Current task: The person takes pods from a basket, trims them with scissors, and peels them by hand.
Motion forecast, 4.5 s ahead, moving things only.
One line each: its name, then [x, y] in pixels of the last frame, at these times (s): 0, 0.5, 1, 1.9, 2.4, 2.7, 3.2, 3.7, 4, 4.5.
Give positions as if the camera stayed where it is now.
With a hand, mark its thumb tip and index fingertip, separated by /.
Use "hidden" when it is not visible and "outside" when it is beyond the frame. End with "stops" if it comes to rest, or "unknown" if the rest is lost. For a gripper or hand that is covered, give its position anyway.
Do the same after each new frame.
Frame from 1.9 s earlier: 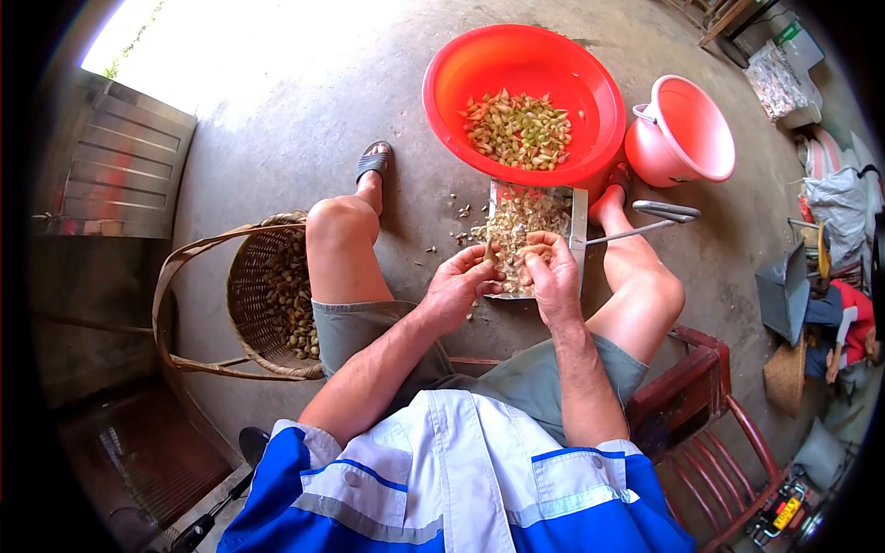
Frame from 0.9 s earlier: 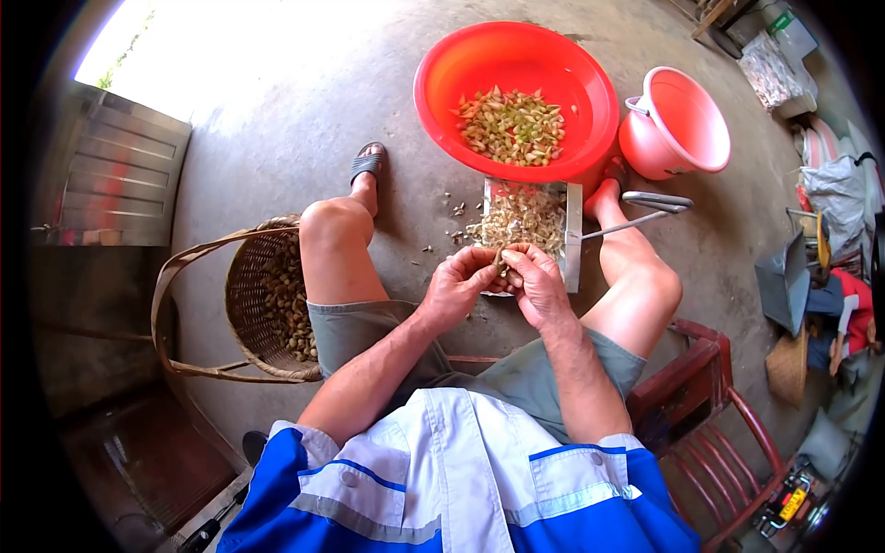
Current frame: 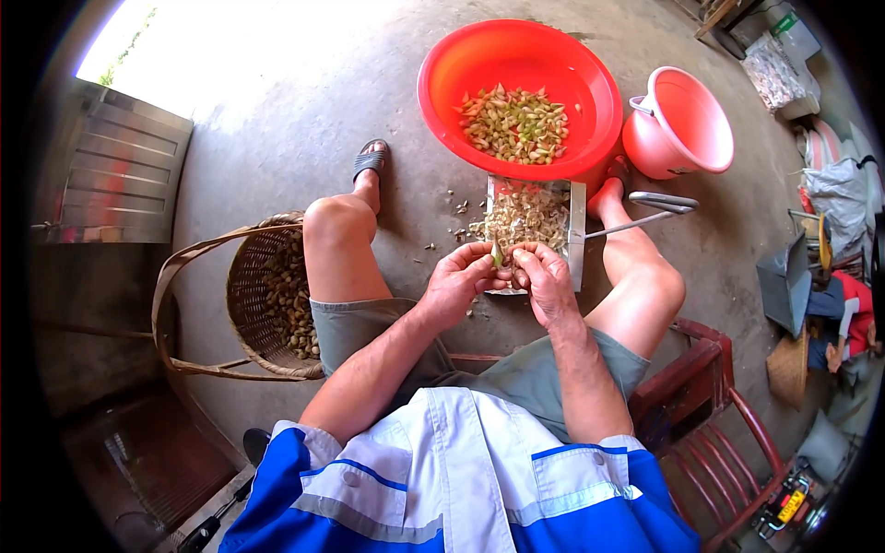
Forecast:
left hand: [488, 256]/[497, 247] [487, 254]/[494, 248] [489, 256]/[496, 248] [489, 259]/[499, 250] [498, 266]/[507, 253] [502, 268]/[507, 253] [500, 267]/[505, 251] stops

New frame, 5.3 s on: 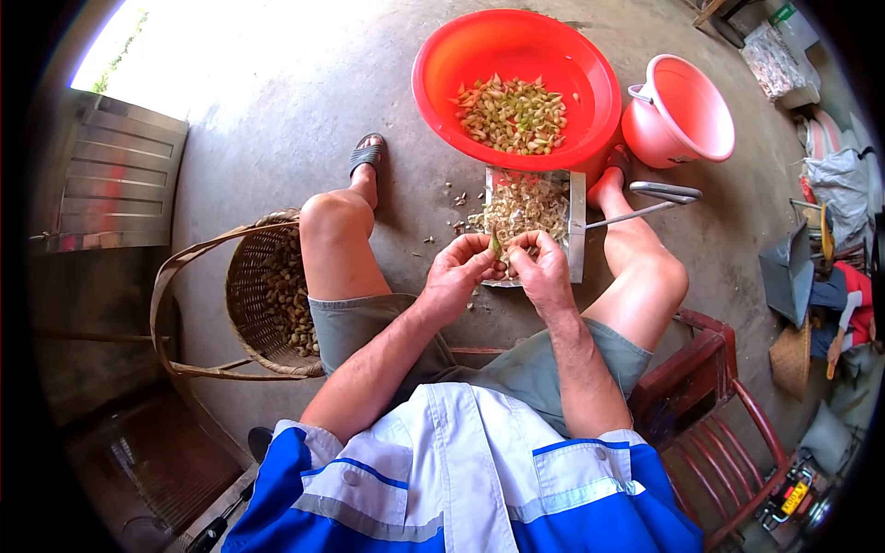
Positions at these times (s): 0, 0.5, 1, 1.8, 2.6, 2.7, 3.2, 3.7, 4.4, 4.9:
left hand: [489, 249]/[496, 244] [487, 249]/[492, 241] [476, 240]/[482, 232] [491, 253]/[496, 242] [494, 253]/[498, 243] [496, 255]/[499, 245] [492, 252]/[494, 244] [500, 258]/[497, 246] [487, 248]/[494, 234] [489, 252]/[495, 240]

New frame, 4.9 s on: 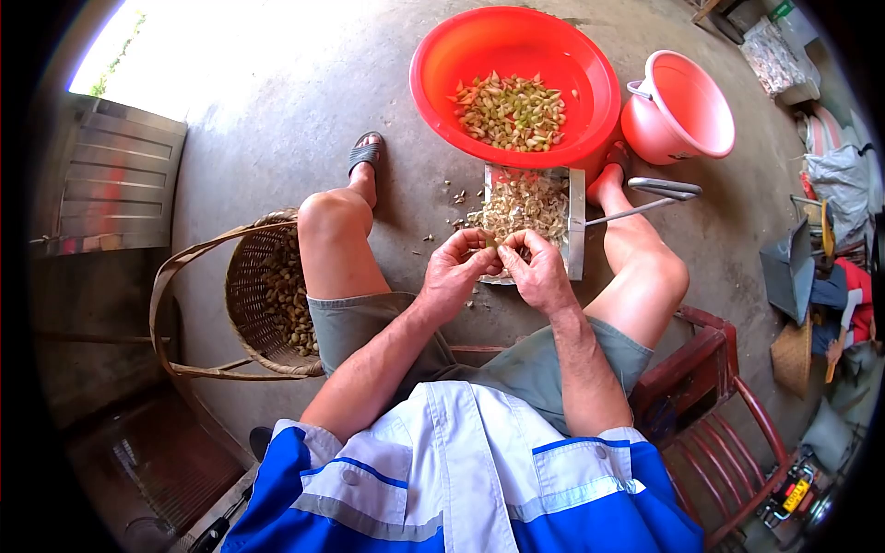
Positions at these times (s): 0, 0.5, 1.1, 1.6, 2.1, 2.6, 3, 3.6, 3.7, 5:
left hand: [487, 249]/[493, 237] [487, 246]/[494, 235] [484, 245]/[492, 229] [501, 263]/[501, 250] [498, 260]/[498, 247] [497, 257]/[500, 247] [487, 250]/[492, 238] [479, 243]/[485, 241] stops
right hand: [501, 249]/[504, 249] [506, 248]/[512, 250] [514, 241]/[513, 241] [508, 243]/[509, 244] [511, 247]/[510, 237] [508, 244]/[505, 242] [506, 243]/[503, 246] [499, 255]/[499, 257] [497, 256]/[496, 257] [522, 234]/[518, 230]

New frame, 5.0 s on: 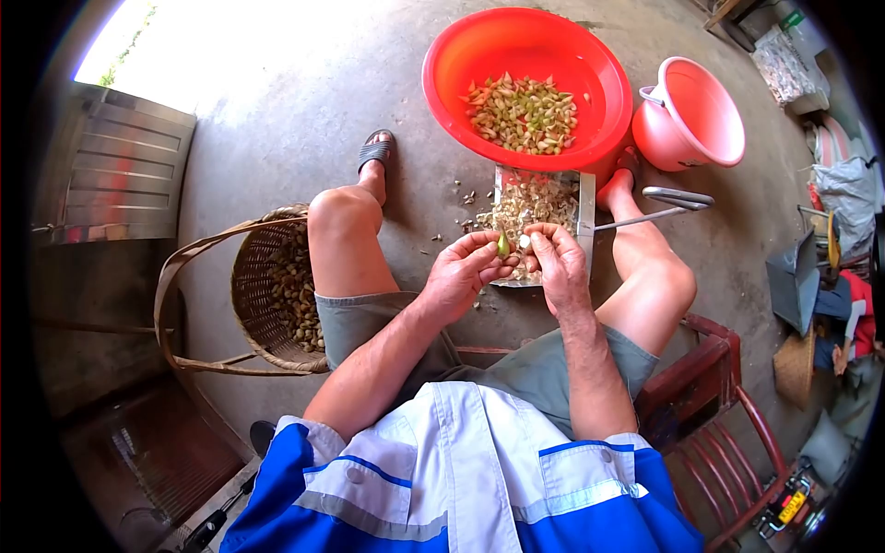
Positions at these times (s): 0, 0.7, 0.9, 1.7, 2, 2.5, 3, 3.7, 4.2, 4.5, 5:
left hand: [490, 244]/[500, 237] [503, 257]/[507, 244] [501, 256]/[505, 243] [505, 261]/[510, 249] [494, 248]/[498, 237] [496, 251]/[500, 241] stops
right hand: [533, 238]/[529, 234] [518, 250]/[519, 251] [517, 251]/[517, 252] [519, 252]/[519, 251] [513, 256]/[516, 251] [514, 257]/[518, 254] [512, 258]/[516, 257] [526, 252]/[524, 247] [526, 249]/[529, 246] [524, 237]/[544, 204] [600, 277]/[603, 262]

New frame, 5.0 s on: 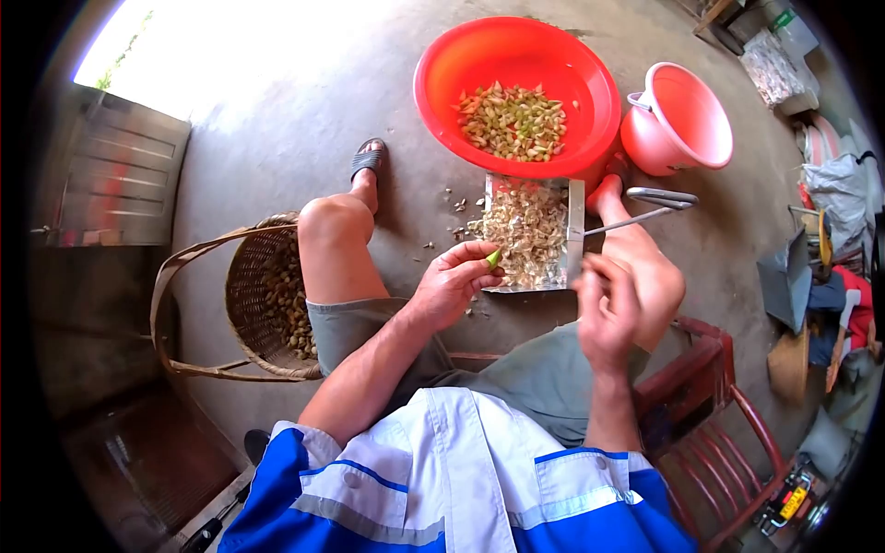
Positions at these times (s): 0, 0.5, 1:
small green pod: [494, 257] [513, 267] [494, 256]
left hand: [485, 260]/[494, 248] [503, 268]/[513, 260] [486, 259]/[493, 249]
right hand: [588, 277]/[591, 263] [672, 421]/[684, 421] [657, 416]/[673, 413]

